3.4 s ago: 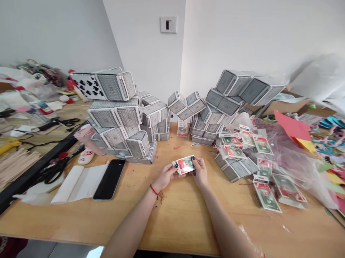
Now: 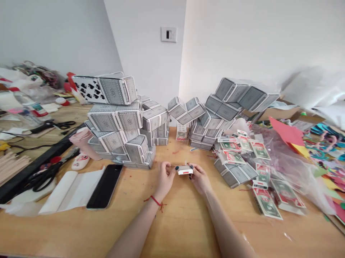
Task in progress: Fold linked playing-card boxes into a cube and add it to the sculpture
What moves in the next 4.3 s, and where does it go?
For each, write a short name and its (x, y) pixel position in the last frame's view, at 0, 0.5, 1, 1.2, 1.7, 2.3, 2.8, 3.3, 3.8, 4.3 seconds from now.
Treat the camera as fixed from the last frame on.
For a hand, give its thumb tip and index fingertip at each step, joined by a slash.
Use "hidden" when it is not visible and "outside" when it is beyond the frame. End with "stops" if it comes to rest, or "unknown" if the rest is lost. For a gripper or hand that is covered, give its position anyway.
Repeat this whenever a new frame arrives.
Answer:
red and green playing-card box: (184, 171) (183, 170) (181, 173) (180, 172) (180, 170) (181, 159) (181, 162) (183, 167) (189, 164) (188, 167)
left hand: (176, 168)/(172, 167) (180, 175)/(181, 165) (178, 171)/(175, 166) (176, 170)/(174, 163) (175, 171)/(176, 169) (178, 174)/(184, 171) (177, 168)/(177, 160) (178, 170)/(178, 163) (182, 174)/(182, 171) (181, 171)/(178, 170)

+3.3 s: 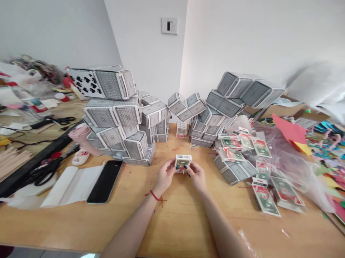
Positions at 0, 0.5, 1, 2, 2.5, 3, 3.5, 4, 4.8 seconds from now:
red and green playing-card box: (183, 163) (188, 161) (187, 163) (202, 159) (206, 160) (254, 156) (252, 159) stops
left hand: (177, 166)/(178, 160) (181, 171)/(181, 168) (180, 167)/(177, 166) (171, 165)/(168, 159) (172, 164)/(167, 157) (174, 168)/(170, 157) (175, 170)/(175, 162) (175, 168)/(177, 161) (167, 163)/(167, 160)
right hand: (185, 167)/(184, 163) (192, 162)/(191, 163) (192, 162)/(191, 168) (204, 158)/(203, 159) (210, 159)/(208, 158) (262, 166)/(267, 170) (246, 163)/(248, 165) (186, 166)/(187, 164) (196, 161)/(197, 162)

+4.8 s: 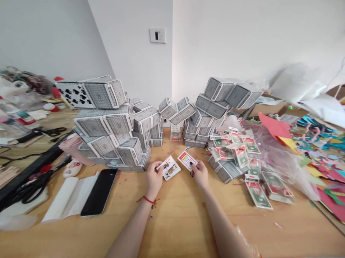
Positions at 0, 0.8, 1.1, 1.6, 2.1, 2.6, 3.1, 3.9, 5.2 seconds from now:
deck of playing cards: (169, 168) (170, 169) (169, 166) (166, 161) stops
pair of playing cards with joker face: (188, 161) (184, 162) (187, 160) (182, 164) (179, 171) (179, 169) (178, 170) (179, 171) (179, 175)
left hand: (163, 167)/(163, 164) (174, 180)/(168, 160) (166, 172)/(165, 160) (165, 168)/(163, 157) (175, 172)/(174, 171) (174, 169)/(174, 172) (173, 169)/(171, 174) (173, 170)/(171, 174) (176, 173)/(175, 176)
right hand: (191, 162)/(192, 163) (189, 163)/(189, 166) (192, 162)/(193, 166) (187, 165)/(187, 168) (185, 167)/(181, 170) (183, 169)/(181, 171) (182, 169)/(181, 172) (182, 170)/(182, 174) (182, 174)/(180, 175)

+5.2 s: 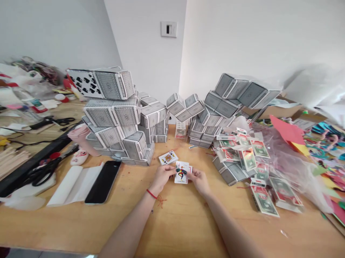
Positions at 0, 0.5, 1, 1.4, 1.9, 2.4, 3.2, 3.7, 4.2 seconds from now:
left hand: (179, 171)/(177, 173) (177, 168)/(175, 173) (176, 166)/(177, 177) (175, 166)/(176, 175) (178, 168)/(179, 172) (179, 171)/(180, 173) (174, 167)/(176, 174) (185, 174)/(183, 172) (183, 171)/(181, 170)
right hand: (185, 172)/(183, 173) (184, 173)/(181, 172) (183, 173)/(180, 174) (185, 171)/(178, 172) (183, 171)/(182, 178) (186, 168)/(183, 176) (184, 175)/(181, 173) (183, 175)/(184, 176) (179, 176)/(181, 180)

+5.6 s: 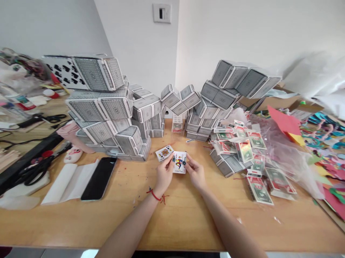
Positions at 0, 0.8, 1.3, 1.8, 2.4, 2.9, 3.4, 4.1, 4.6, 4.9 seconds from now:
pair of playing cards with joker face: (180, 163) (182, 165) (180, 167) (180, 167) (180, 167) (179, 168) (180, 168) (181, 174) (177, 173) (178, 172)
left hand: (174, 162)/(174, 154) (176, 164)/(176, 157) (175, 164)/(175, 155) (175, 164)/(176, 156) (175, 163)/(175, 154) (175, 164)/(176, 156) (175, 163)/(176, 158) (174, 166)/(176, 167) (175, 165)/(180, 162) (177, 164)/(180, 162)
right hand: (184, 163)/(181, 159) (185, 163)/(187, 159) (185, 163)/(186, 161) (184, 163)/(184, 159) (184, 163)/(182, 155) (184, 163)/(181, 159) (184, 162)/(182, 159) (184, 166)/(183, 165) (182, 166)/(182, 169) (181, 166)/(178, 167)

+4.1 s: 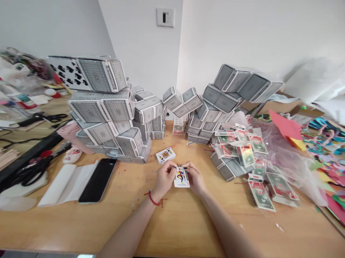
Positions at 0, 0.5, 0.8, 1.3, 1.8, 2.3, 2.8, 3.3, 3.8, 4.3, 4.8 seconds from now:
pair of playing cards with joker face: (182, 177) (178, 176) (179, 175) (178, 174) (178, 177) (179, 173) (180, 175) (183, 171) (180, 171) (180, 174) (179, 168)
right hand: (185, 169)/(184, 168) (183, 169)/(183, 172) (182, 169)/(179, 170) (181, 169)/(179, 171) (180, 170)/(177, 171) (183, 168)/(178, 169) (184, 169)/(181, 171) (188, 165)/(188, 168) (185, 165)/(183, 163) (183, 168)/(181, 169) (185, 166)/(184, 166)

